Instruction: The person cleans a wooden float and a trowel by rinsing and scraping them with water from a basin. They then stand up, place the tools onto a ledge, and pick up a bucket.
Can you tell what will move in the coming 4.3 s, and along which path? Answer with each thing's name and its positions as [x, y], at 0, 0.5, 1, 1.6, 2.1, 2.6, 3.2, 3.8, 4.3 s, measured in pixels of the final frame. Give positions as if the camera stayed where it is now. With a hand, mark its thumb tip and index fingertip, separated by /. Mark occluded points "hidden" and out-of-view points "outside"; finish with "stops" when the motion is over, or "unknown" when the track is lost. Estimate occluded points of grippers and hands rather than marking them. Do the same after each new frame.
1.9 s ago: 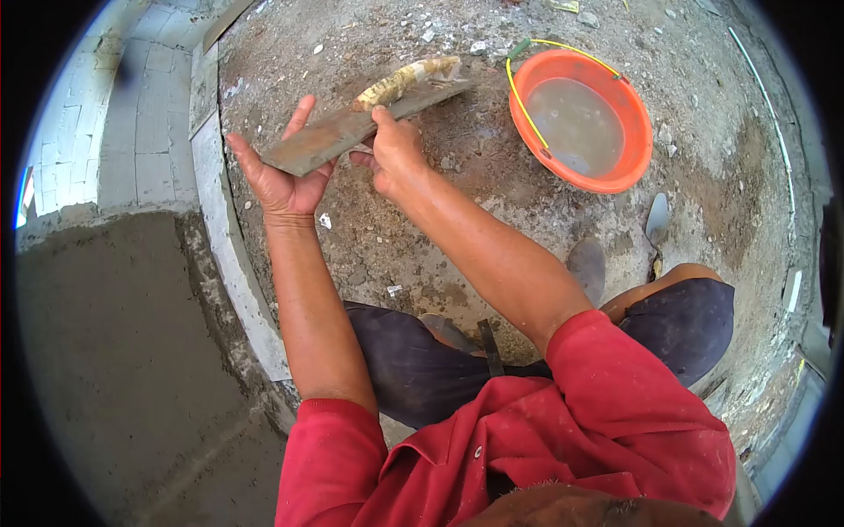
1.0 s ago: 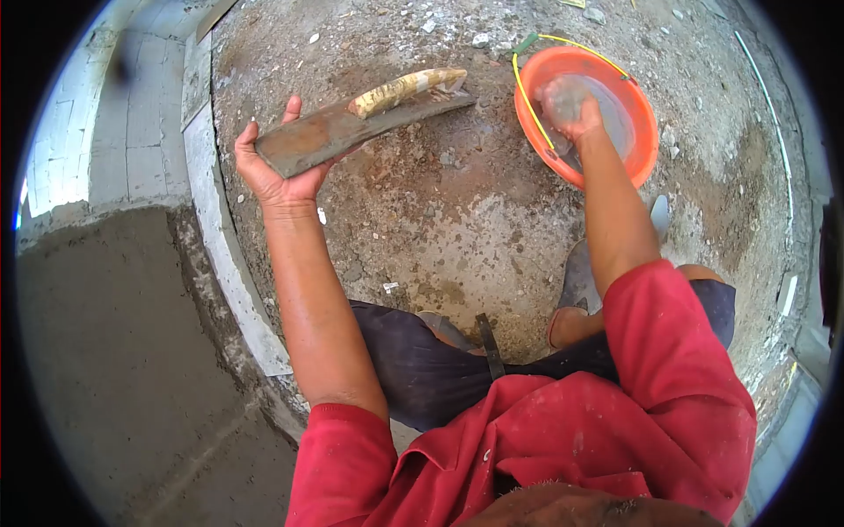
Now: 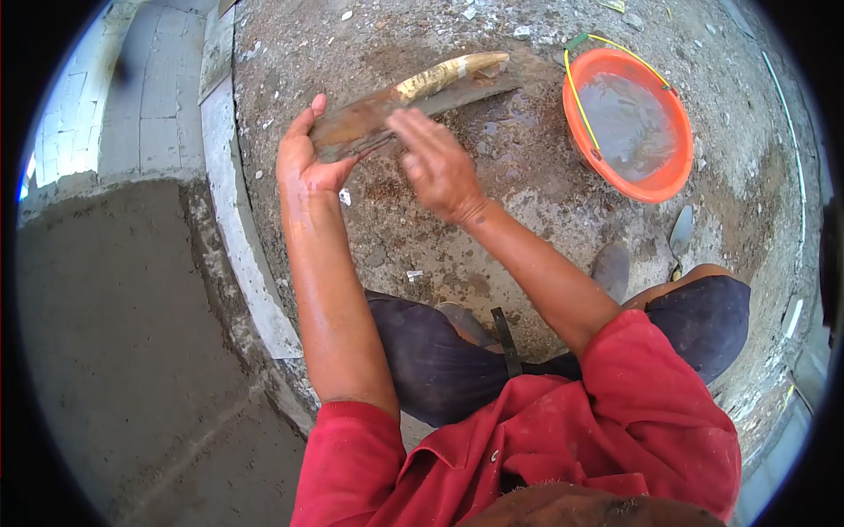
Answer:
rectangular float with wooden handle: [411, 100] [414, 105] [415, 99] [404, 100] [407, 100] [402, 98] [433, 70] [446, 52] [433, 73]
left hand: [308, 109]/[330, 92] [308, 117]/[325, 98] [308, 112]/[321, 98] [295, 125]/[308, 111] [302, 127]/[313, 116] [302, 147]/[313, 142] [333, 74]/[332, 68] outside outside/[364, 0]
right hand: [403, 158]/[394, 120] [483, 113]/[483, 82] [471, 116]/[456, 85] [501, 75]/[509, 71] [465, 85]/[488, 73] [487, 64]/[508, 54] [627, 82]/[620, 82] outside outside

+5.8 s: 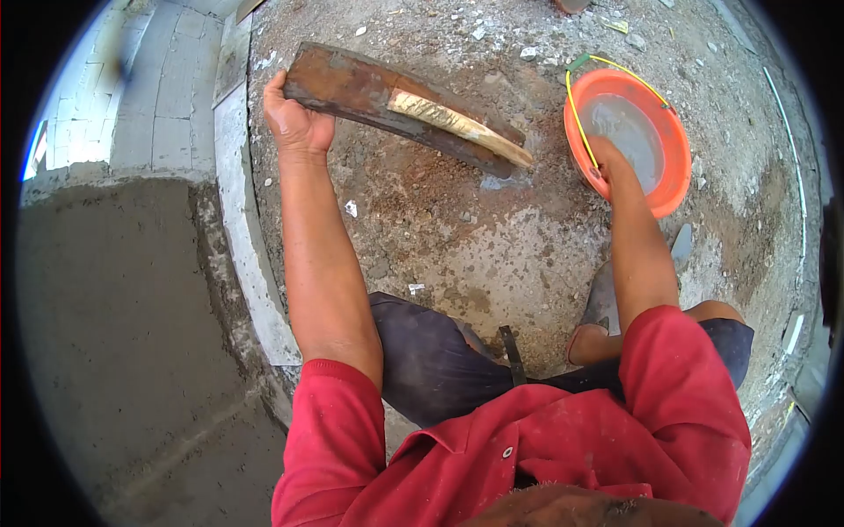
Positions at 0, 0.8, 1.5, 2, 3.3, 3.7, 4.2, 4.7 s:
rectangular float with wooden handle: [406, 112] [453, 94] [431, 119] [431, 114] [556, 33] [500, 59] [534, 38] [535, 24]
left hand: [281, 71]/[308, 49] [333, 24]/[376, 4] [305, 78]/[335, 49] [304, 74]/[339, 47] [524, 101]/[516, 72] [489, 58]/[472, 48] [375, 76]/[421, 66] [399, 79]/[427, 83]
right hand: [584, 129]/[578, 139] [381, 59]/[406, 37] [413, 159]/[410, 118] [457, 179]/[465, 141] [569, 28]/[542, 15] [525, 54]/[499, 42] [527, 36]/[529, 30] [518, 26]/[525, 17]

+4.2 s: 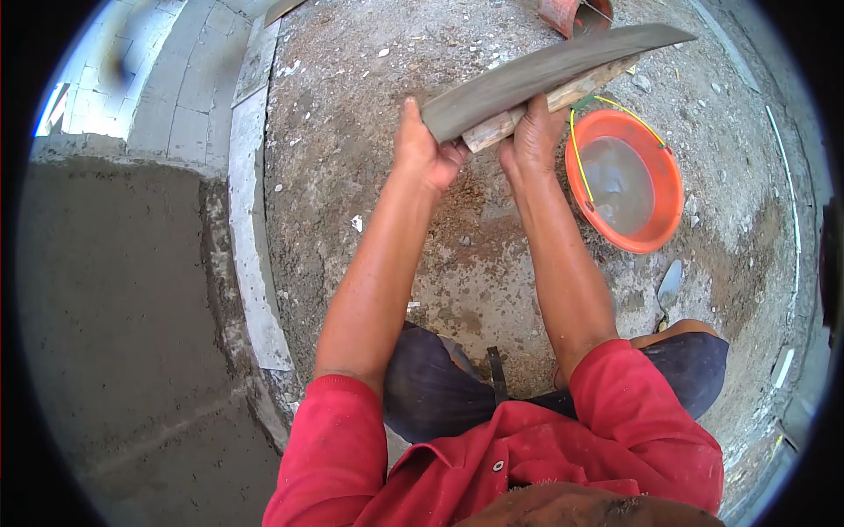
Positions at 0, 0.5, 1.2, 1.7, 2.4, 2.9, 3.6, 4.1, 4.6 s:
rectangular float with wooden handle: [543, 79] [545, 67] [412, 162] [386, 180] [473, 92] [506, 110] [512, 82] [508, 94] [526, 80]
left hand: [399, 100]/[440, 96] [420, 106]/[444, 112] [323, 63]/[343, 49] [236, 102]/[262, 97] [457, 110]/[454, 116] [463, 136]/[451, 131] [453, 116]/[441, 92] [399, 83]/[392, 93] [436, 105]/[430, 108]
right hand: [537, 78]/[540, 72] [529, 69]/[537, 60] [442, 232]/[435, 213] [454, 226]/[453, 214] [460, 78]/[475, 74] [506, 98]/[506, 102] [516, 51]/[522, 57] [502, 64]/[513, 72] [531, 48]/[539, 56]

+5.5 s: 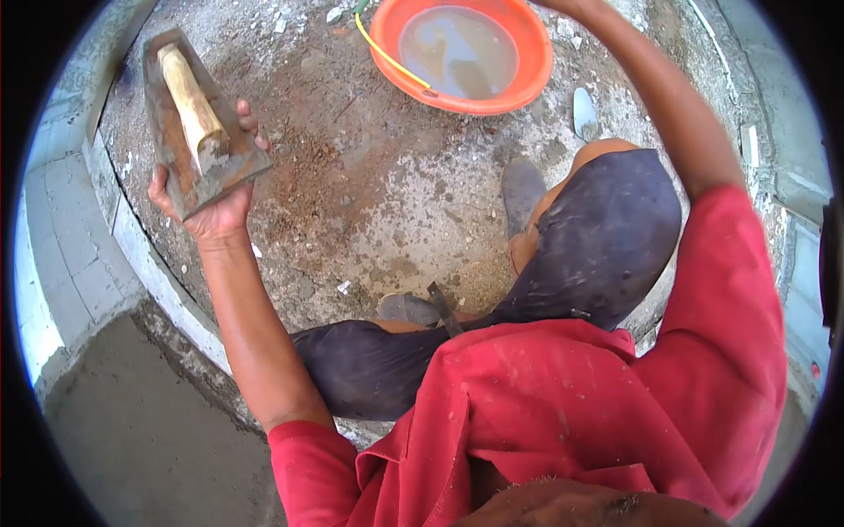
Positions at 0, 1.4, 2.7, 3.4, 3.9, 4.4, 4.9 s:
rectangular float with wooden handle: hidden [99, 249] [104, 350] [104, 341] [117, 332] [142, 285] [145, 292]
pointed metal trowel: [584, 119] [174, 186] [141, 346] [193, 324] [169, 319] [178, 322] [170, 326]

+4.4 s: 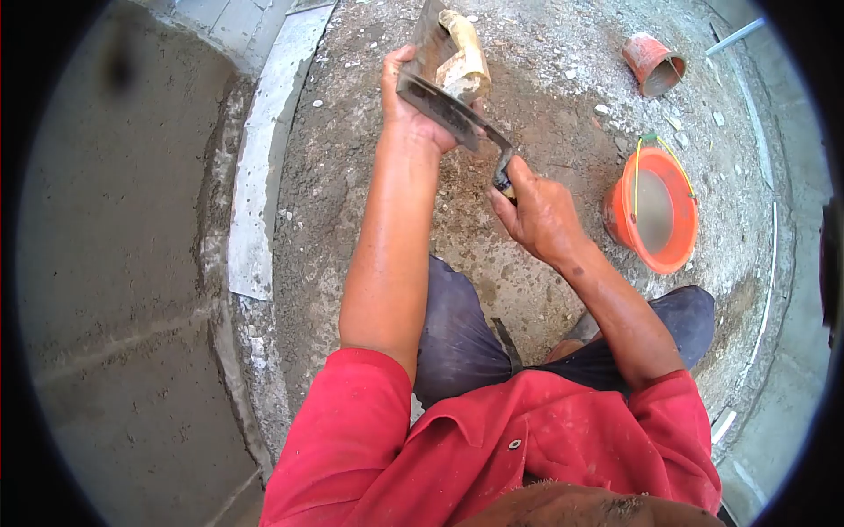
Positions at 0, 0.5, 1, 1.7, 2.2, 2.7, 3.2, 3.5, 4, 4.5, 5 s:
rectangular float with wooden handle: [443, 66] [429, 70] [428, 80] [425, 68] [416, 61] [374, 64] [375, 36] [429, 18] [526, 64] [517, 95] [502, 98]
pointed metal trowel: [475, 125] [466, 117] [485, 88] [464, 104] [501, 137] [543, 101] [591, 104] [563, 45] [617, 66] [580, 125] [527, 148]
left hand: [410, 48]/[456, 42] [390, 49]/[438, 39] [388, 48]/[438, 35] [388, 51]/[436, 37] [375, 55]/[416, 31] [358, 64]/[385, 32] [330, 63]/[388, 7] [358, 51]/[446, 0] [406, 47]/[491, 47] [456, 71]/[473, 71] [443, 75]/[459, 77]
right hand: [489, 200]/[514, 186] [470, 193]/[492, 173] [456, 179]/[474, 147] [464, 192]/[491, 178] [508, 206]/[528, 201] [528, 149]/[527, 161] [569, 148]/[572, 155] [566, 117]/[576, 113] [573, 49]/[564, 48] [558, 156]/[564, 151] [516, 188]/[516, 191]

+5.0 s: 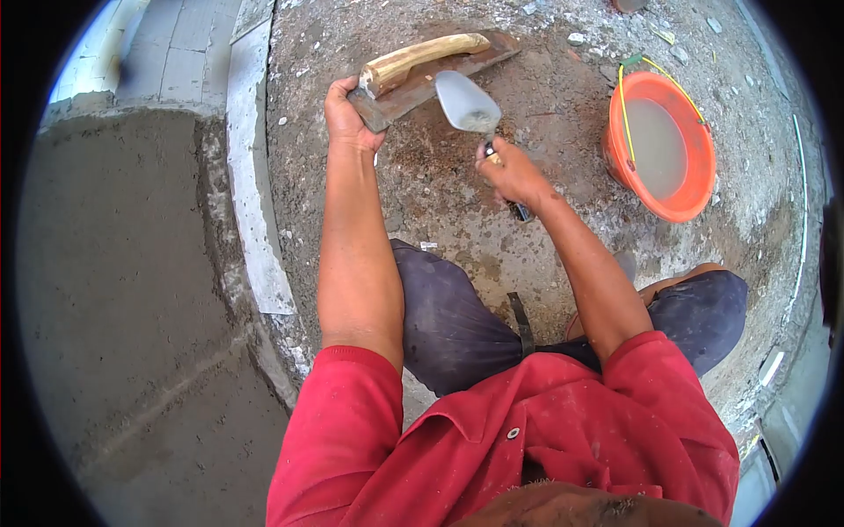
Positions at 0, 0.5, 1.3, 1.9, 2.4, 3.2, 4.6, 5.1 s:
rectangular float with wooden handle: [429, 71] [427, 66] [433, 64] [428, 68] [434, 65] [436, 72] [538, 52] [515, 40]
pointed metal trowel: [476, 116] [445, 126] [445, 124] [464, 104] [421, 140] [545, 135] [542, 158] [542, 158]
left hand: [351, 75]/[374, 66] [351, 88]/[374, 80] [357, 92]/[382, 81] [356, 97]/[381, 87] [359, 92]/[378, 84] [354, 78]/[370, 66] outside outside
right hand: [473, 167]/[477, 167] [464, 173]/[464, 163] [453, 179]/[458, 172] [452, 170]/[456, 166] [457, 185]/[456, 171] [530, 160]/[542, 165] [631, 150]/[642, 139] [636, 145]/[641, 119]

